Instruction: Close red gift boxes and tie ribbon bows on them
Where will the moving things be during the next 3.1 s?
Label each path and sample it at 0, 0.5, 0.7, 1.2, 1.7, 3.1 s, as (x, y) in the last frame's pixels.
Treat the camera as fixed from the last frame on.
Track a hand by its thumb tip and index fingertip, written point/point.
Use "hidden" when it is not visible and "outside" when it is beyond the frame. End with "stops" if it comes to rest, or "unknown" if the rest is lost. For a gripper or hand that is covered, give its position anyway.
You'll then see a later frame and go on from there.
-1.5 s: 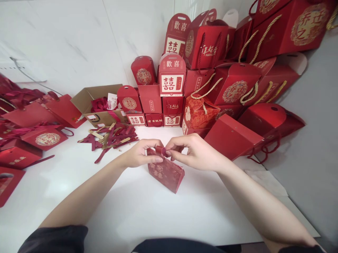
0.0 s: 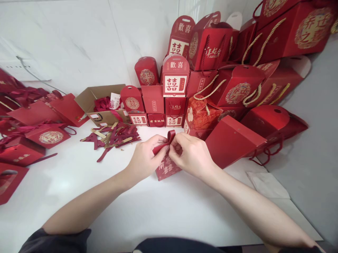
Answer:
right hand: (173, 147)/(175, 150) (172, 140)/(176, 143) (172, 141)/(175, 144) (172, 149)/(174, 145) (174, 146)/(174, 143) (171, 148)/(174, 149)

